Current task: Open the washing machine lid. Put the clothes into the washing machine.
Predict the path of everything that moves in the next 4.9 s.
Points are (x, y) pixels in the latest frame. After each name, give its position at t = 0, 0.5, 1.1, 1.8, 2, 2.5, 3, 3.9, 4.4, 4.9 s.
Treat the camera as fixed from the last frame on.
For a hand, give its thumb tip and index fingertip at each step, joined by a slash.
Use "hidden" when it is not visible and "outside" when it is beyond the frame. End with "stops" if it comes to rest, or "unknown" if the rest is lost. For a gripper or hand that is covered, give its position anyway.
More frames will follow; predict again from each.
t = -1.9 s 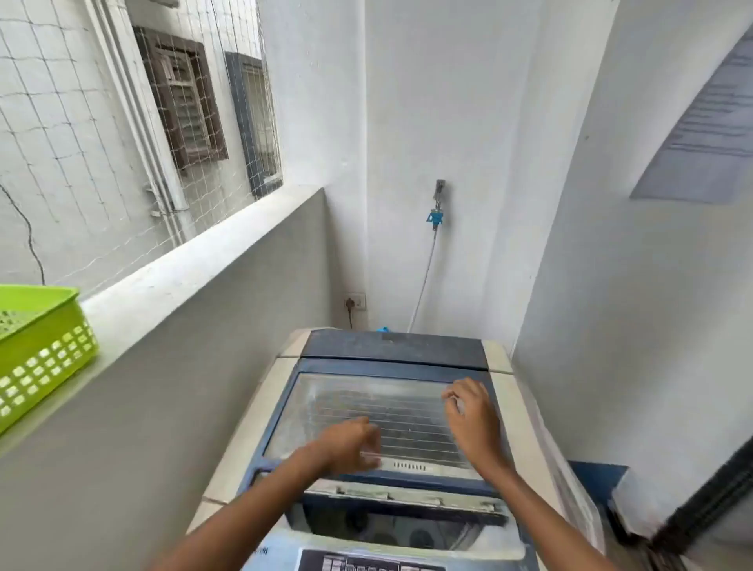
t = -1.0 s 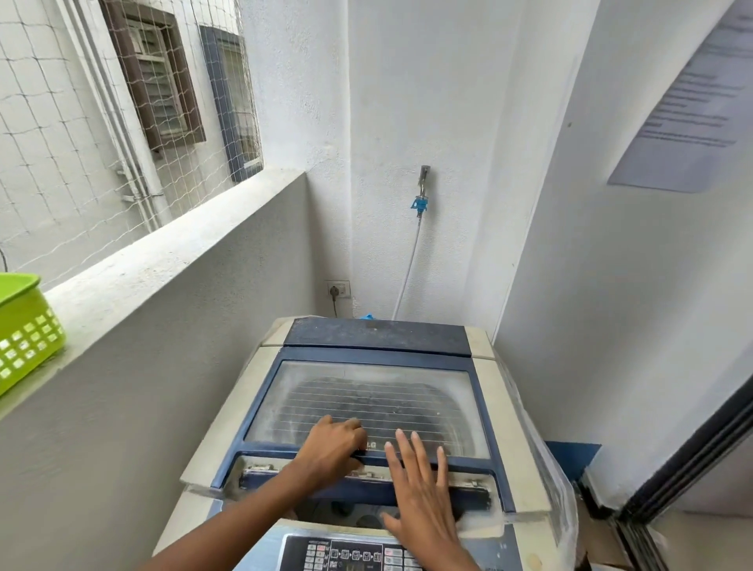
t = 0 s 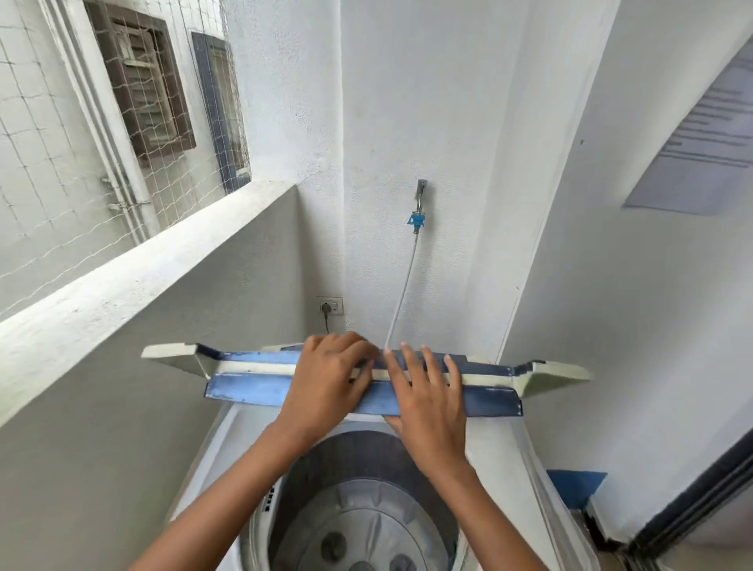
blue and cream washing machine lid: (367, 383) (374, 332) (373, 327) (358, 338) (359, 341) (311, 320) stops
left hand: (370, 359)/(377, 357) (360, 288)/(358, 282) (362, 275)/(361, 274) (358, 290)/(359, 285) (375, 313)/(380, 295) (643, 550)/(641, 552) outside outside outside (726, 521)/(723, 528)
right hand: (385, 422)/(393, 357) (378, 305)/(389, 279) (382, 289)/(391, 277) (474, 377)/(469, 359) (584, 482)/(573, 468) outside outside outside outside outside

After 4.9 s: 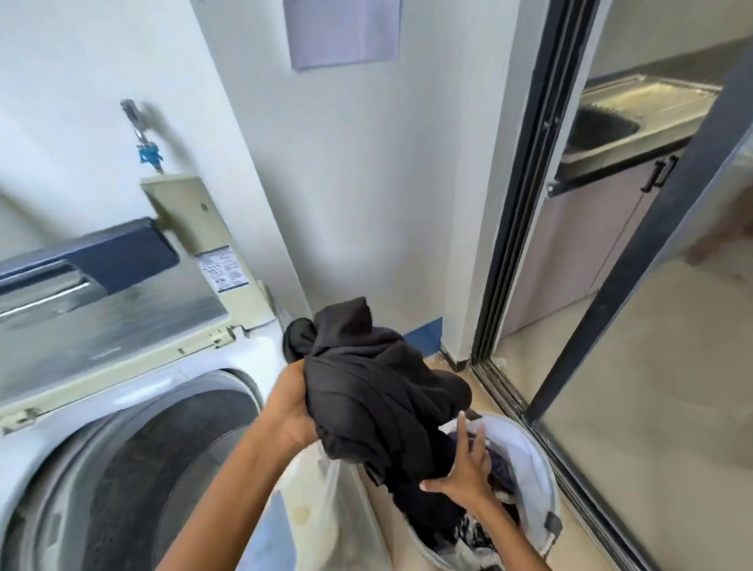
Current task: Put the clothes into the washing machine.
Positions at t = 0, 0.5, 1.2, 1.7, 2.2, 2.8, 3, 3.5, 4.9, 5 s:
black garment: (376, 400) (189, 431) outside (55, 482) (70, 478) (46, 497) (13, 518) outside (103, 499) (96, 504)
left hand: (355, 349)/(369, 352) outside/(42, 426) outside outside outside outside outside outside (25, 493)/(21, 480) (53, 458)/(57, 452)
right hand: (417, 485)/(461, 414) (358, 372)/(343, 366) (4, 300)/outside outside (132, 345)/(128, 339) (178, 382)/(160, 363) (199, 456)/(190, 438) (70, 436)/(59, 446) (107, 344)/(121, 352) (90, 361)/(99, 370)

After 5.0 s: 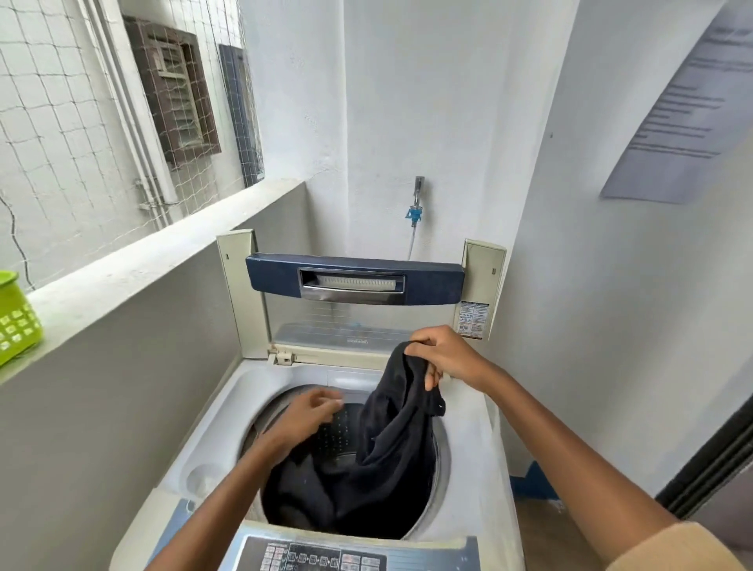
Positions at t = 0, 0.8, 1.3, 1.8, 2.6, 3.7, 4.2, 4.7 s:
black garment: (382, 453) (379, 422) (355, 379) (385, 498) stops
black and white patterned garment: hidden hidden hidden outside outside outside (695, 432) (410, 365)
left hand: (341, 402)/(342, 399) (325, 363)/(329, 368) (270, 256)/(279, 262) (347, 399)/(353, 405) outside outside (712, 417)/(672, 392) (375, 350)/(380, 363)
right hand: (407, 349)/(418, 359) (406, 296)/(425, 313) (430, 241)/(426, 261) (435, 416)/(431, 419) outside outside outside/(682, 538) (490, 386)/(479, 377)

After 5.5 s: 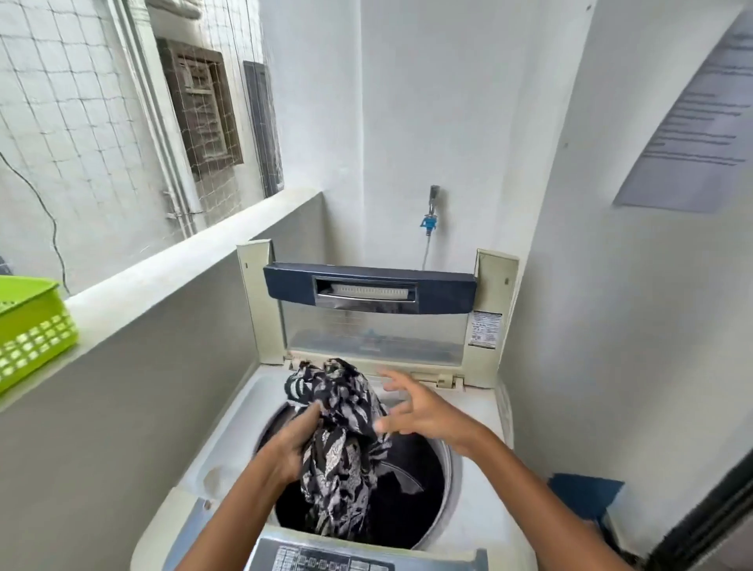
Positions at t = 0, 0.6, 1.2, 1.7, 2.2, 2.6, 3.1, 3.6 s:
black and white patterned garment: (339, 441) (383, 449) (368, 460) (366, 437) (350, 420) (397, 501) stops
left hand: (345, 400)/(363, 426) (341, 436)/(331, 430) (333, 347)/(349, 370) (365, 414)/(366, 397) (243, 362)/(248, 368) (339, 395)/(341, 378) (545, 444)/(555, 450) outside
right hand: (370, 423)/(370, 374) (470, 331)/(449, 328) (430, 373)/(421, 347) (392, 333)/(380, 319) (423, 339)/(428, 337) (427, 405)/(430, 381) (643, 499)/(630, 490) outside

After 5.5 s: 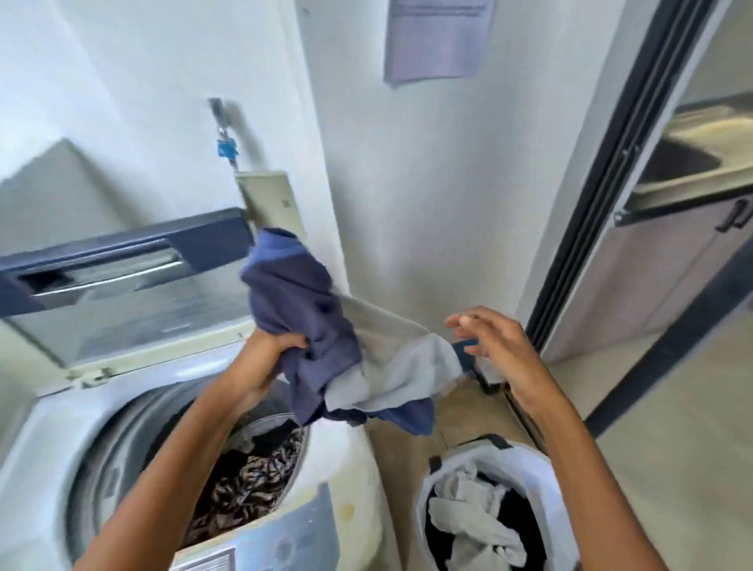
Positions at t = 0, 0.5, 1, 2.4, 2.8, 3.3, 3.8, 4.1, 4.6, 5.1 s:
blue and grey polo shirt: (335, 347) (252, 387) (167, 428) (178, 404) (214, 410) (237, 468) stops
white long-sleeved shirt: (471, 506) (471, 506) (471, 506) (471, 506) (471, 506) (471, 506) (471, 506) (471, 506) (466, 498) (486, 471)
right hand: (458, 316)/(447, 322) (168, 425)/(192, 328) (126, 305)/(128, 335) (224, 275)/(216, 274) (197, 363)/(197, 320) (328, 365)/(314, 367) (544, 487)/(538, 491) (527, 541)/(527, 547) (458, 516)/(471, 489) (496, 493)/(490, 470)

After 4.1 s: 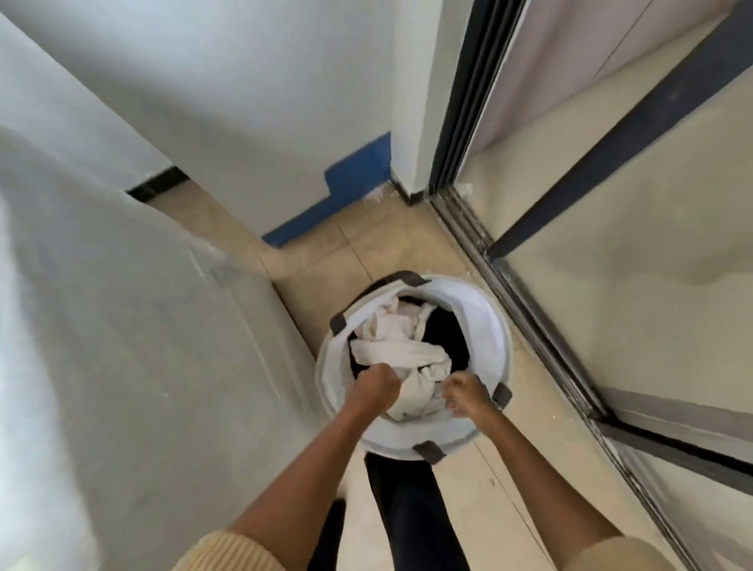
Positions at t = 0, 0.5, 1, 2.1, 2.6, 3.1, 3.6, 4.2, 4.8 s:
white long-sleeved shirt: (398, 344) (388, 337) (393, 338) hidden outside outside outside outside (44, 457)
left hand: (392, 374)/(388, 395) (377, 388)/(381, 389) (408, 365)/(372, 320) unknown
right hand: (448, 388)/(447, 396) (381, 354)/(393, 323) (407, 358)/(399, 333) unknown

